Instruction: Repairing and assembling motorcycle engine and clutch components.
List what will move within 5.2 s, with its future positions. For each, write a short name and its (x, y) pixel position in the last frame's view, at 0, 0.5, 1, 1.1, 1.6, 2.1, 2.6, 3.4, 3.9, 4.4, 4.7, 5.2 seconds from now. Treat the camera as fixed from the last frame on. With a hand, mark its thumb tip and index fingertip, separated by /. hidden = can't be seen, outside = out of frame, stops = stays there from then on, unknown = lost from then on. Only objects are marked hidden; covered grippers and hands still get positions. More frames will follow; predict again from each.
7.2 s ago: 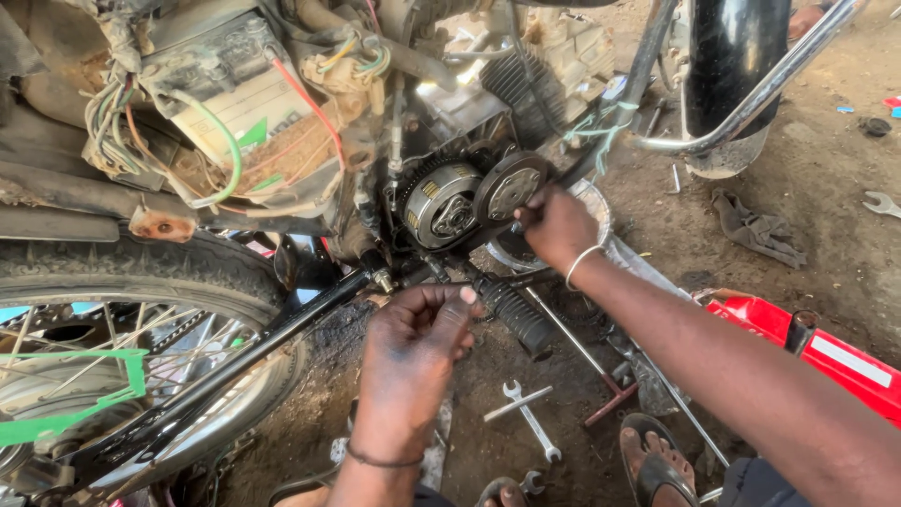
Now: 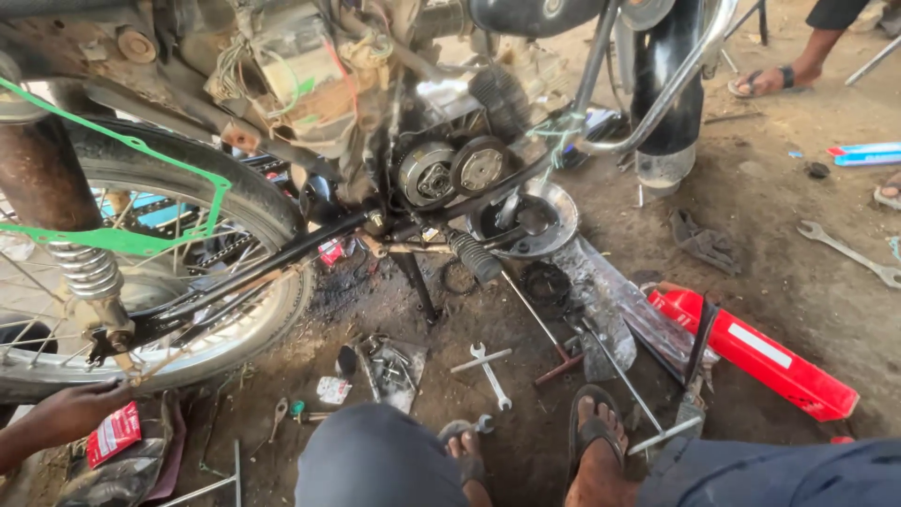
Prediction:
screwdriver with green handle and yellow shaft: hidden (624, 408) (510, 237) (507, 239) (512, 249) (513, 257) (513, 251) (517, 250) (516, 254) (519, 252) (527, 250) (517, 247)

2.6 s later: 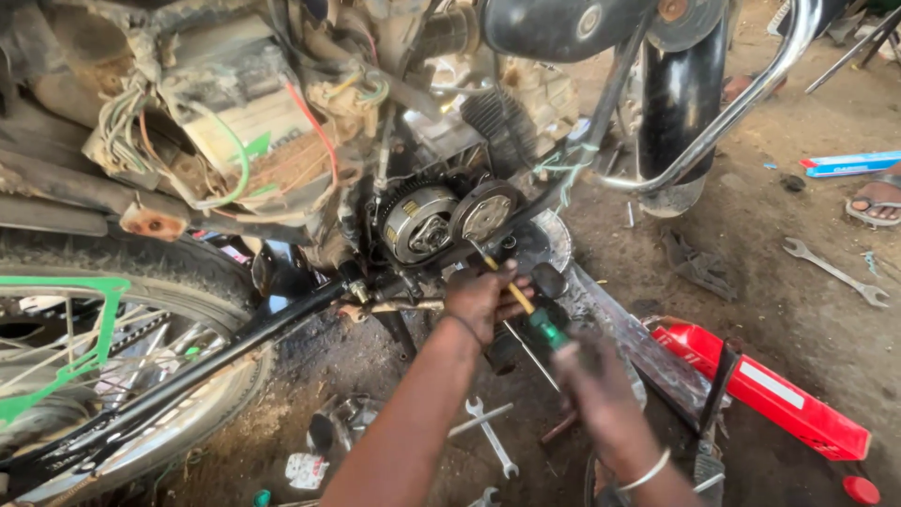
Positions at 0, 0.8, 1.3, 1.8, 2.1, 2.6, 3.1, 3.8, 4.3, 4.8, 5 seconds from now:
screwdriver with green handle and yellow shaft: (527, 306) (531, 305) (534, 314) (536, 308) (545, 306) (540, 310) (541, 317) (554, 307) (551, 304) (560, 305) (552, 312)
left hand: (514, 258)/(519, 270) (512, 254)/(519, 270) (504, 259)/(513, 266) (484, 248)/(498, 244) (484, 248)/(496, 246) (464, 223)/(481, 228) (463, 227)/(479, 223) (517, 249)/(521, 245) (506, 256)/(521, 247) (548, 270)/(539, 275) (534, 271)/(537, 276)
right hand: (584, 340)/(567, 356) (587, 345)/(570, 354) (562, 358)/(568, 319) (556, 345)/(550, 315) (561, 326)/(567, 298) (562, 354)/(556, 320) (567, 333)/(557, 324) (573, 335)/(581, 310) (573, 327)/(577, 305) (592, 352)/(598, 341) (599, 346)/(587, 357)

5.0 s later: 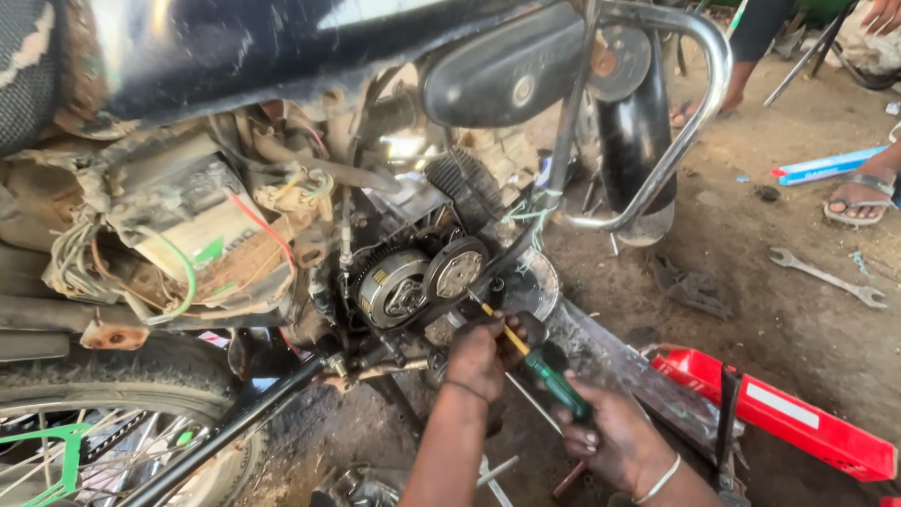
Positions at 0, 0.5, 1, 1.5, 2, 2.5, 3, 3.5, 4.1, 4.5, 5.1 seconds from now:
screwdriver with green handle and yellow shaft: (525, 349) (529, 344) (529, 339) (530, 338) (534, 340) (548, 338) (532, 328) (528, 328) (541, 321) (543, 319) (542, 328)
left hand: (502, 311)/(507, 315) (498, 302)/(507, 303) (499, 300)/(506, 301) (458, 281)/(475, 285) (425, 272)/(460, 271) (476, 276)/(492, 277) (474, 268)/(485, 262) (491, 287)/(510, 280) (505, 285)/(519, 284) (509, 280)/(526, 280) (435, 272)/(475, 287)
right hand: (574, 378)/(567, 390) (587, 357)/(570, 385) (565, 364)/(554, 361) (561, 371)/(562, 352) (553, 370)/(548, 342) (566, 365)/(566, 338) (554, 371)/(546, 338) (547, 364)/(544, 328) (608, 349)/(587, 367) (584, 375)/(592, 327) (598, 353)/(603, 375)

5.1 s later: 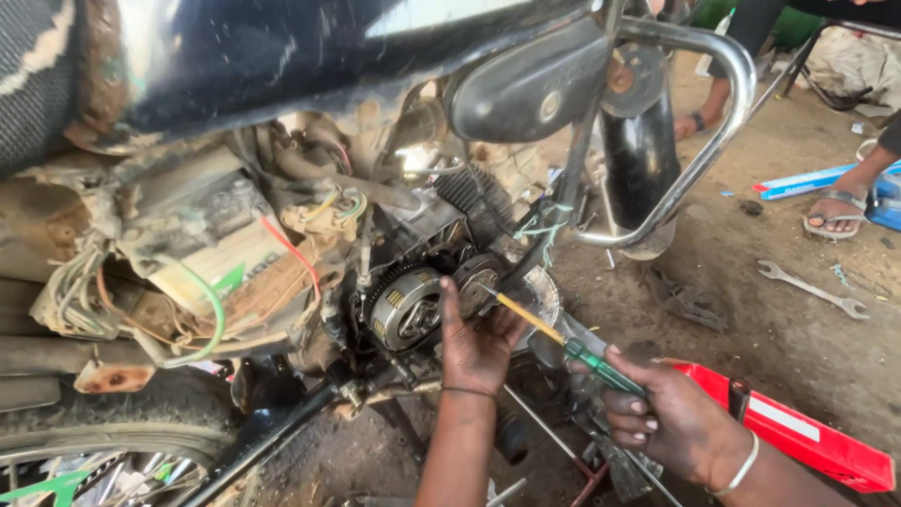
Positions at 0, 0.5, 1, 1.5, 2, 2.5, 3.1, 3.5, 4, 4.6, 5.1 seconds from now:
screwdriver with green handle and yellow shaft: (559, 338) (563, 341) (553, 344) (555, 347) (582, 341) (576, 341) (568, 340) (569, 342) (577, 333) (579, 326) (575, 334)
left hand: (451, 283)/(486, 297) (441, 286)/(451, 281) (438, 295)/(462, 286) (437, 299)/(461, 286) (511, 293)/(514, 285) (507, 290)/(516, 282) (533, 301)/(538, 308) (528, 300)/(544, 300) (538, 293)/(547, 303) (537, 289)/(539, 296) (527, 288)/(537, 295)
right hand: (618, 363)/(623, 385) (599, 370)/(581, 342) (584, 394)/(565, 352) (575, 375)/(575, 350) (608, 377)/(600, 342) (609, 387)/(590, 348) (613, 390)/(616, 355) (630, 363)/(611, 380) (636, 365)/(632, 372) (621, 362)/(631, 343) (603, 371)/(605, 344)

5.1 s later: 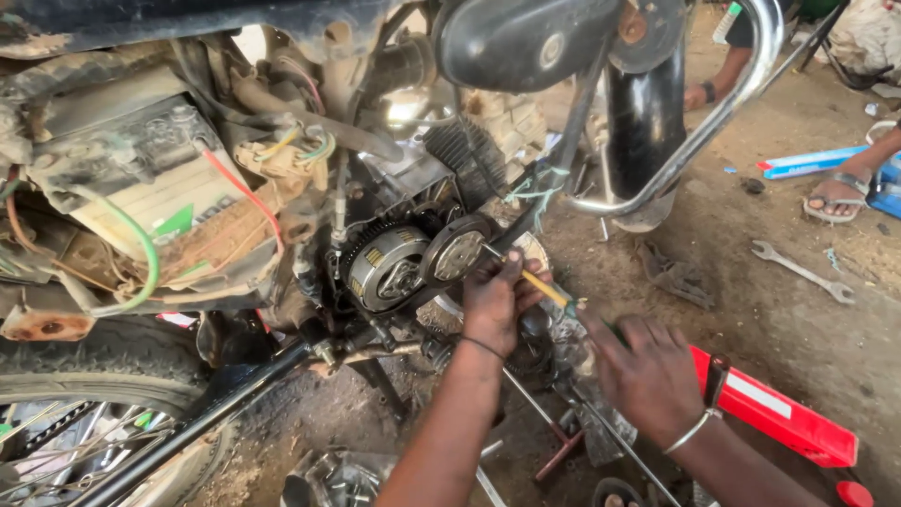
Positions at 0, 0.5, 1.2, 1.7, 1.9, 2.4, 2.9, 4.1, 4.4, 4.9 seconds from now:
screwdriver with green handle and yellow shaft: (562, 301) (549, 296) (567, 292) (573, 299) (561, 288) (569, 301) (568, 289) (512, 332) (510, 331) (508, 326)
left hand: (517, 252)/(526, 261) (447, 252)/(461, 253) (428, 260)/(436, 251) (436, 262)/(445, 242) (433, 258)/(440, 239) (430, 259)/(436, 236) (439, 242)/(443, 226) (416, 260)/(460, 243) (412, 260)/(466, 248) (423, 245)/(442, 243)
right hand: (586, 339)/(590, 312) (584, 352)/(567, 306) (600, 313)/(601, 295) (592, 330)/(592, 305) (580, 316)/(583, 295) (583, 333)/(587, 312) (583, 317)/(584, 291) (533, 365)/(530, 333) stops

